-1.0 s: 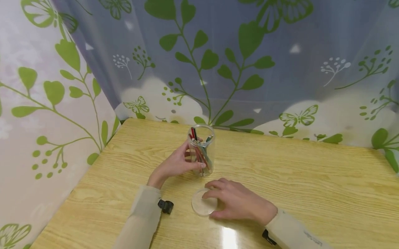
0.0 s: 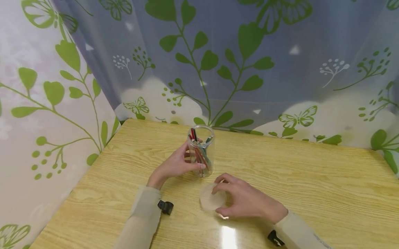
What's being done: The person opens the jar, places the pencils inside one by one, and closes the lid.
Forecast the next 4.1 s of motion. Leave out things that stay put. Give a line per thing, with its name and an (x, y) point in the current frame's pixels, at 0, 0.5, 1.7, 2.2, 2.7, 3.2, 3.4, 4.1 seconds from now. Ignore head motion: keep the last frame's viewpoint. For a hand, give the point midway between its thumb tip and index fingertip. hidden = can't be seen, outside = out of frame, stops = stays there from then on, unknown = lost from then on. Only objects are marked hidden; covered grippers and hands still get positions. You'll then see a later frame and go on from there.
clear round plastic lid: (213, 197) (225, 181) (223, 136) (213, 132) (202, 132) (201, 135) stops
right hand: (214, 198) (225, 184) (227, 142) (217, 139) (206, 138) stops

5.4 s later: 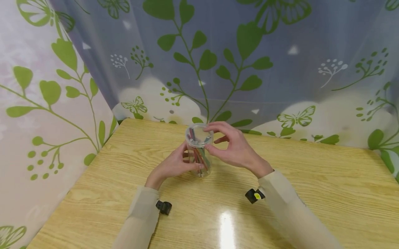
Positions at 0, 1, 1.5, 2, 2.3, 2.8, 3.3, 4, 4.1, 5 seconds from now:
right hand: (205, 139) (204, 138) (203, 140) (203, 139) (202, 140) (204, 140) (204, 140) (203, 140) (203, 140) (220, 138)

